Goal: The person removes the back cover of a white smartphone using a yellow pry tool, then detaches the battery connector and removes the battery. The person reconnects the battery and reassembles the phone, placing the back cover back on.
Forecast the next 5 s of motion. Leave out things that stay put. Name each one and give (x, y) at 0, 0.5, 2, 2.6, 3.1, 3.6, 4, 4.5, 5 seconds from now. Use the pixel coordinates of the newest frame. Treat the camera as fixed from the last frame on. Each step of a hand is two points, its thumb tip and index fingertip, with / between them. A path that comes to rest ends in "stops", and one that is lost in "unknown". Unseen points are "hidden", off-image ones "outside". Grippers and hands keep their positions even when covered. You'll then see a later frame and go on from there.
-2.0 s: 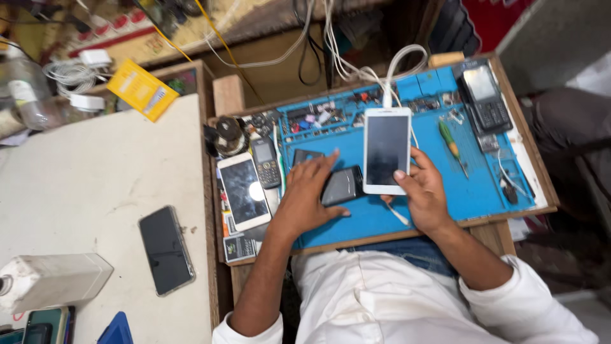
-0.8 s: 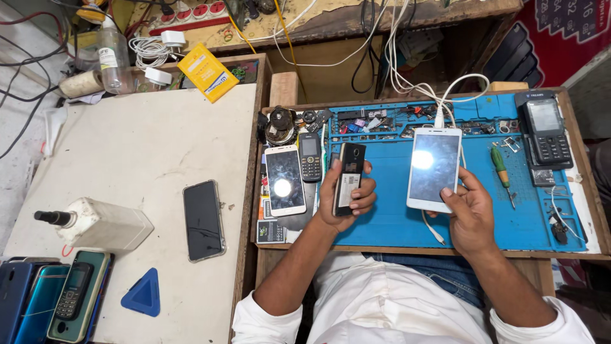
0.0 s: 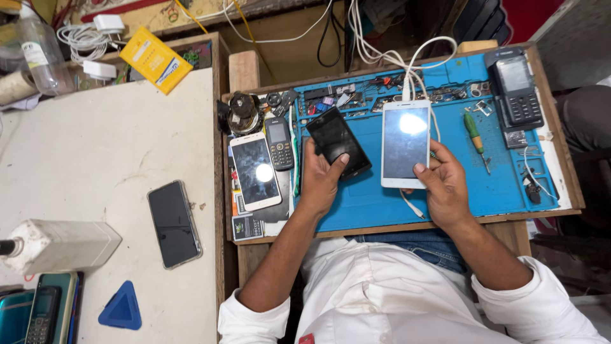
white smartphone with open back: (406, 144) (406, 143) (416, 141) (411, 145) (406, 146) (400, 142) (326, 163) (340, 171) (349, 176)
black smartphone: (338, 143) (339, 141) (316, 161) (320, 163) (334, 161) (318, 153) stops
black earbud case: hidden hidden hidden hidden hidden hidden (399, 154) (414, 156) (384, 165)
white charging cable: (430, 41) (429, 42) (439, 41) (433, 45) (429, 46) (440, 36) (328, 46) (353, 67) (366, 62)
left hand: (347, 156)/(329, 130) (348, 155)/(327, 128) (333, 179)/(296, 142) (332, 176)/(307, 142) (342, 181)/(320, 140) (361, 153)/(335, 117) (346, 165)/(335, 136) (363, 180)/(347, 145) (368, 178)/(361, 141)
right hand: (415, 165)/(415, 139) (416, 165)/(416, 138) (423, 174)/(427, 134) (419, 177)/(423, 137) (415, 178)/(419, 137) (402, 178)/(420, 137) (374, 190)/(375, 170) (402, 175)/(409, 133) (376, 191)/(379, 144)

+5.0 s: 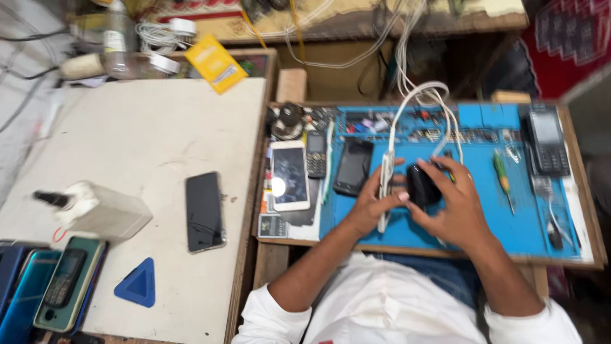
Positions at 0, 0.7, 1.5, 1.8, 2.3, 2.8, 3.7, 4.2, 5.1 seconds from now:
white smartphone with open back: (385, 191) (387, 189) (386, 186) (394, 188) (397, 191) (393, 188) (384, 185) (375, 193) (385, 188)
black earbud case: (423, 185) (424, 184) (427, 185) (438, 191) (441, 194) (439, 189) (437, 87) (372, 28) outside
white charging cable: (420, 88) (430, 83) (403, 92) (423, 101) (433, 107) (416, 101) (397, 81) (389, 106) (415, 103)
left hand: (404, 195)/(401, 160) (390, 203)/(415, 170) (412, 198)/(402, 162) (419, 214)/(414, 167) (415, 219)/(419, 171) (416, 214)/(411, 166) (399, 183)/(397, 163) (392, 191)/(394, 168) (387, 192)/(398, 181)
right hand: (410, 208)/(422, 164) (429, 203)/(434, 166) (434, 196)/(435, 180) (459, 185)/(448, 178) (468, 185)/(452, 179) (439, 212)/(440, 183) (446, 104)/(452, 80) unknown

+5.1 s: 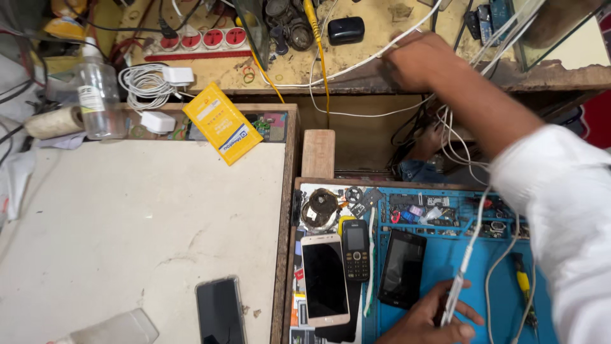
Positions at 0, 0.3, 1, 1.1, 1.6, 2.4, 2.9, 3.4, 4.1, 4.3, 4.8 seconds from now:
white smartphone with open back: (451, 306) (441, 311) (471, 312) (466, 313) (473, 319) (473, 320) (474, 317) (481, 322) (494, 332) (500, 338) (509, 328)
yellow and black screwdriver: (523, 285) (523, 285) (523, 285) (523, 285) (523, 285) (523, 285) (523, 285) (523, 285) outside outside outside
white charging cable: (483, 201) (490, 195) (569, 227) (567, 227) (586, 236) (589, 238) (596, 233) (577, 242) (579, 264) (595, 258) outside
white cable with free plug: (488, 296) (488, 296) (488, 296) (488, 296) (488, 296) (565, 288) hidden hidden hidden hidden hidden
left hand: (462, 323)/(461, 289) (430, 286)/(464, 281) (461, 296)/(479, 276) (458, 292)/(484, 274) (457, 294)/(497, 282) (459, 295)/(495, 282) (458, 294)/(496, 279) (465, 297)/(502, 281) (452, 295)/(524, 303) (497, 313)/(520, 310) (539, 342)/(522, 275)
right hand: (390, 72)/(387, 59) (452, 265)/(428, 240) outside outside outside/(571, 307) outside/(610, 314) outside unknown

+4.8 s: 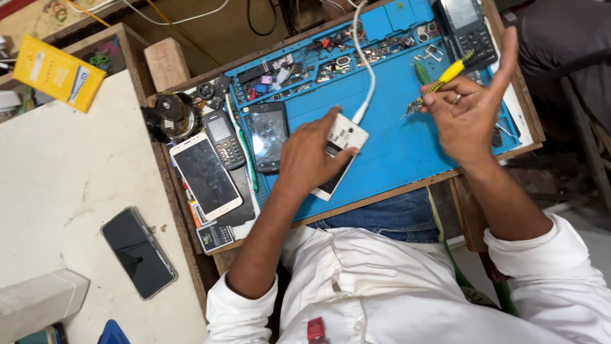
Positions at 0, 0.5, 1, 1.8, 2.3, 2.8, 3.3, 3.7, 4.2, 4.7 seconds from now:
white smartphone with open back: (336, 156) (347, 165) (349, 160) (348, 164) (340, 168) (341, 166) (342, 169) (333, 177) (332, 172) (334, 171)
yellow and black screwdriver: (446, 76) (398, 104) (386, 109) (365, 133) (361, 147) (364, 148) (369, 144) (354, 157) (352, 159) (350, 153)
left hand: (358, 156)/(336, 107) (361, 186)/(361, 135) (365, 181)/(356, 138) (368, 175)/(352, 147) (361, 166)/(346, 147) (356, 163)/(342, 148) (359, 166)/(343, 151) (356, 164)/(347, 144) (358, 159)/(349, 145) (359, 157)/(349, 145)
right hand: (427, 93)/(490, 47) (386, 117)/(423, 69) (378, 121)/(409, 85) (373, 126)/(385, 103) (367, 129)/(382, 104) (363, 131)/(372, 109) (356, 141)/(369, 119) (361, 140)/(373, 119) (364, 132)/(380, 109) (363, 136)/(379, 112)

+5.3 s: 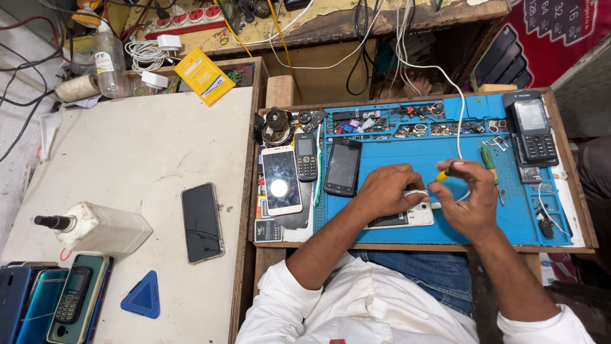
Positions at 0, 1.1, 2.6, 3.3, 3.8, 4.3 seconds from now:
yellow and black screwdriver: (442, 176) (459, 174) (447, 189) (483, 203) (465, 204) (457, 208)
left hand: (426, 202)/(418, 191) (430, 201)/(428, 187) (411, 172)/(404, 169) (419, 174)/(410, 172) stops
right hand: (436, 183)/(459, 167) (452, 178)/(481, 163) (441, 195)/(469, 179) (472, 207)/(508, 198) (456, 210)/(485, 196) (447, 221)/(474, 204)

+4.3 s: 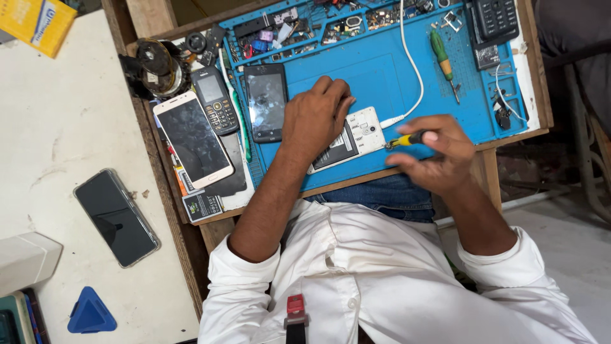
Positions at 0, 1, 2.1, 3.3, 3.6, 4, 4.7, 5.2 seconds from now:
white smartphone with open back: (344, 140) (344, 140) (344, 140) (344, 140) (344, 140) (344, 153) (351, 145) (353, 144)
black smartphone: (266, 102) (266, 102) (259, 114) (194, 136) (201, 154) stops
yellow and black screwdriver: (406, 140) (405, 162) (409, 150) (412, 141) (412, 142) (413, 143) (414, 146) (421, 142)
left hand: (353, 99)/(343, 97) (331, 98)/(323, 96) (281, 128)/(252, 95) (219, 138)/(163, 116) (294, 146)/(263, 114) (374, 177)/(362, 137) (376, 166)/(361, 129) (376, 168)/(363, 129)
right hand: (397, 153)/(426, 134) (401, 167)/(425, 155) (399, 158)/(427, 138) (401, 146)/(433, 127) (395, 163)/(414, 152) (398, 168)/(426, 147) (410, 152)/(434, 139) (413, 147)/(446, 130)

